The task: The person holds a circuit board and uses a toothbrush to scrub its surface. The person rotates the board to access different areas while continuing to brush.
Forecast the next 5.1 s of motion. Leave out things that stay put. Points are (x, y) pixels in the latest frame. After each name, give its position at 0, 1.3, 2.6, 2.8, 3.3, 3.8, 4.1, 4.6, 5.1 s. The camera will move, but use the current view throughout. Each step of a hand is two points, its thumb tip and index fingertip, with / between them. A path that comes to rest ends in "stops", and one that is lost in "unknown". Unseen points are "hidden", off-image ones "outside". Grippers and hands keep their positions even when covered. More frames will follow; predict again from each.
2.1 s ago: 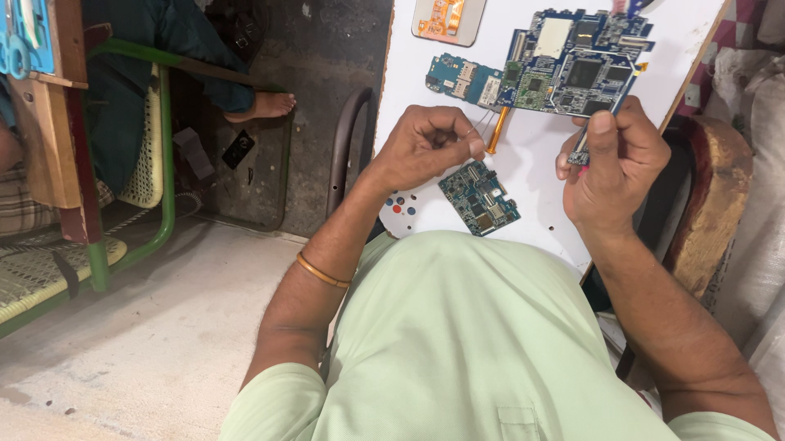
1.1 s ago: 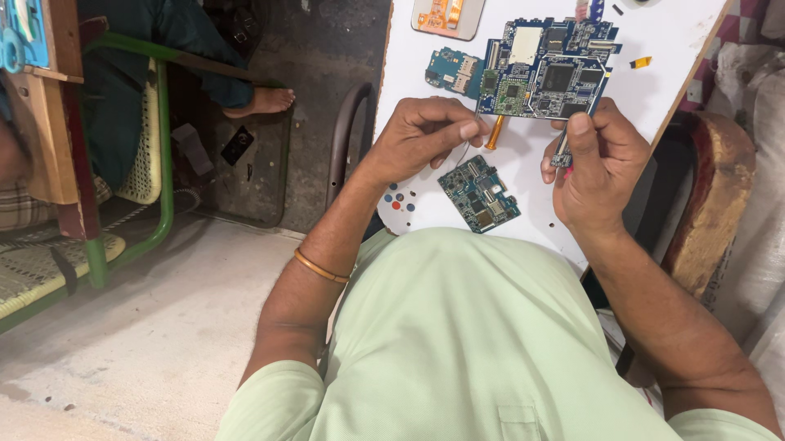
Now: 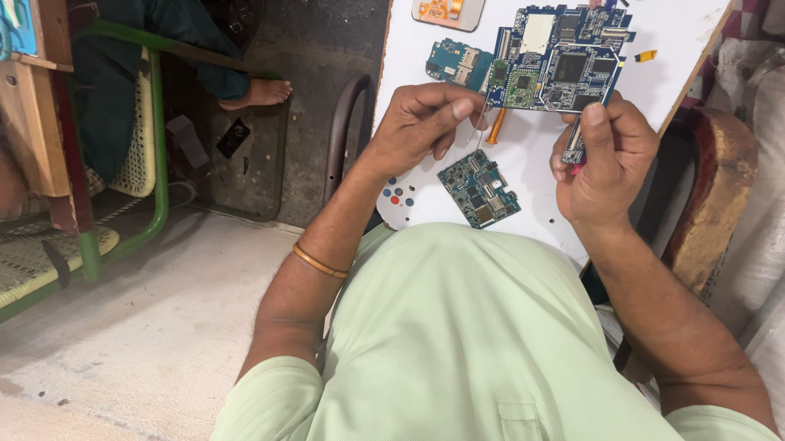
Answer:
large blue circuit board: (558, 61) (531, 74) (566, 54) (562, 54) (557, 57) (524, 83) (522, 86) (529, 92) (542, 85)
blue and pink toothbrush: (610, 5) (561, 17) outside outside (606, 1) (552, 24) (543, 28) (559, 34) (585, 31)
left hand: (464, 103)/(480, 109) (460, 110)/(457, 119) (471, 121)/(476, 123) (471, 123)/(473, 124) (478, 130)/(472, 127) (467, 108)/(462, 118) (463, 110)/(460, 121) (451, 98)/(469, 114) (464, 114)/(476, 93)
right hand: (597, 110)/(574, 120) (557, 123)/(546, 134) (590, 109)/(573, 120) (587, 109)/(572, 123) (581, 112)/(563, 118) (572, 115)/(539, 120) (567, 116)/(533, 123) (574, 125)/(546, 132) (567, 137)/(553, 144)

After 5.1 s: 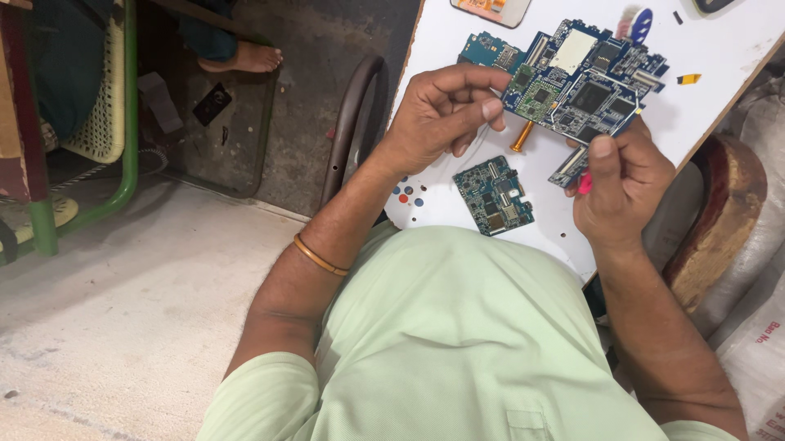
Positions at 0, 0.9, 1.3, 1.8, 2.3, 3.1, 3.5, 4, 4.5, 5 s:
large blue circuit board: (583, 85) (620, 83) (645, 74) (681, 59) (619, 71) (619, 69) (619, 68) (618, 69) (621, 67) (600, 73)
blue and pink toothbrush: (639, 31) (701, 35) (738, 29) (784, 13) (693, 13) (696, 11) (699, 10) (700, 11) (700, 8) (672, 12)
left hand: (492, 107)/(507, 85) (504, 127)/(509, 127) (504, 140)/(509, 146) (459, 181)/(460, 184) (511, 108)/(518, 114) (506, 123)/(503, 127) (505, 125)/(504, 130) (507, 130)/(504, 134) (500, 111)/(510, 117) (497, 109)/(504, 119)
right hand: (604, 143)/(582, 149) (610, 134)/(599, 134) (633, 121)/(619, 120) (663, 116)/(634, 121) (619, 124)/(603, 122) (623, 119)/(601, 120) (623, 119)/(602, 126) (626, 118)/(603, 124) (628, 118)/(605, 124) (610, 123)/(590, 118)

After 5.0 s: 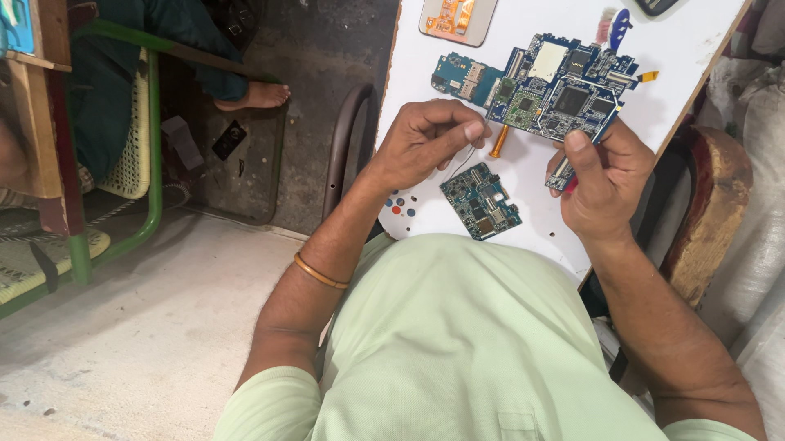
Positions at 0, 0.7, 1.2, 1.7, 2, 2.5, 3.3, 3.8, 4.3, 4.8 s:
blue and pink toothbrush: (617, 33) (621, 33) (621, 33) (624, 34) (620, 37) (629, 33) (625, 33) (627, 32) (632, 34) (636, 36)
left hand: (475, 128)/(484, 136) (475, 140)/(483, 139) (474, 146)/(481, 138) (477, 141)/(485, 139) (480, 143)/(485, 140) (480, 149)/(488, 135) (477, 132)/(482, 136) (478, 130)/(483, 132) (480, 132)/(481, 132) (471, 143)/(481, 138)

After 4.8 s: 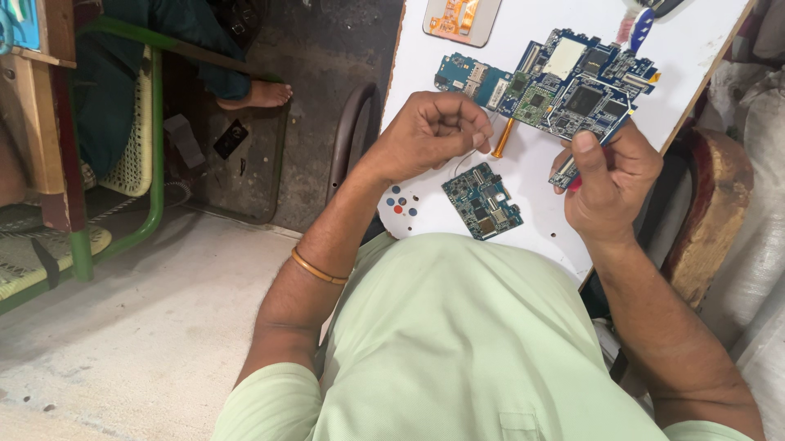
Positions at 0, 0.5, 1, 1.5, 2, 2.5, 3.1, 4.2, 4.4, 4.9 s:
large blue circuit board: (577, 88) (581, 86) (578, 86) (567, 91) (567, 90) (565, 93) (565, 93) (552, 98) stops
blue and pink toothbrush: (639, 36) (643, 33) (640, 34) (621, 32) (622, 31) (623, 33) (627, 33) (605, 41) stops
left hand: (473, 141)/(483, 136) (486, 152)/(485, 142) (486, 145)/(483, 146) (476, 119)/(483, 138) (478, 136)/(486, 147) (481, 154)/(477, 155) (485, 158)/(470, 156) (478, 120)/(483, 127) (477, 120)/(482, 125) (476, 126)/(483, 125)
right hand: (583, 134)/(568, 136) (586, 131)/(571, 133) (586, 133)/(571, 128) (584, 134)/(568, 137) (582, 134)/(568, 137) (578, 135)/(563, 134) (579, 134)/(563, 136) (565, 137)/(556, 132) stops

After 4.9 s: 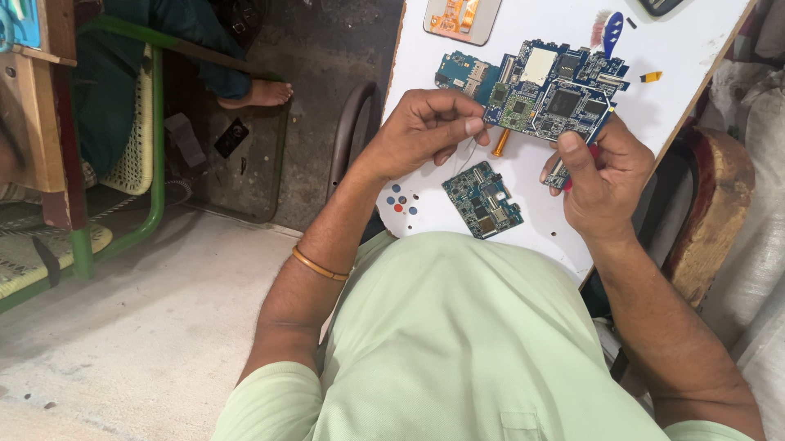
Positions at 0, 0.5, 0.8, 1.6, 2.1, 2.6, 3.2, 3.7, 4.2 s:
left hand: (476, 124)/(483, 123) (474, 118)/(477, 124) (471, 117)/(471, 126) (480, 126)/(479, 130) (478, 128)/(476, 138) (479, 128)/(483, 128) (477, 116)/(482, 121) stops

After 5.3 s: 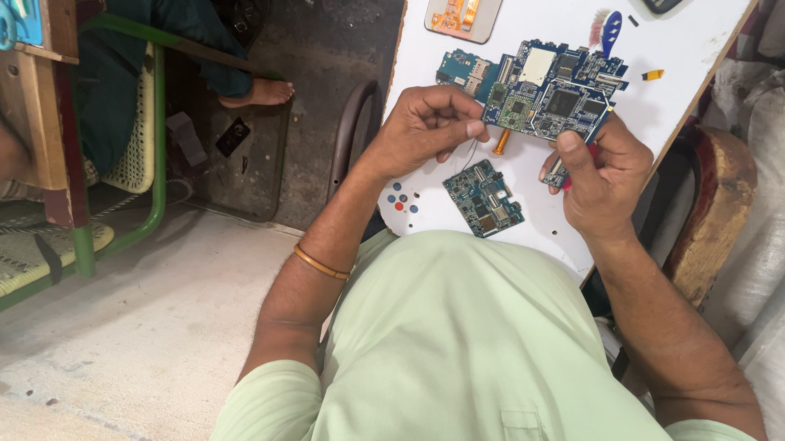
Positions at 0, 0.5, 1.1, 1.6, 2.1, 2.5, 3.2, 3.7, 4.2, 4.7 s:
large blue circuit board: (553, 96) (548, 99) (537, 89) (522, 101) (501, 73) (502, 84) (512, 106) (519, 137) (512, 126) (506, 119)
blue and pink toothbrush: (610, 38) (601, 40) (586, 29) (577, 43) (558, 119) (546, 128) (557, 94) (575, 104) stops
left hand: (477, 125)/(478, 124) (474, 126)/(473, 128) (469, 128)/(464, 131) (471, 131)/(471, 125) (460, 100)/(469, 97) (459, 106)/(472, 102) (463, 117)/(469, 124) (488, 179)/(491, 175) (485, 176)/(488, 170) (475, 142)/(478, 157)
right hand: (564, 135)/(557, 127) (561, 138)/(552, 128) (588, 122)/(553, 126) (567, 133)/(546, 134) (565, 140)/(572, 121) (556, 145)/(561, 138) (544, 152)/(560, 134) (582, 134)/(569, 148) (592, 133)/(570, 147) (593, 139)/(571, 140)

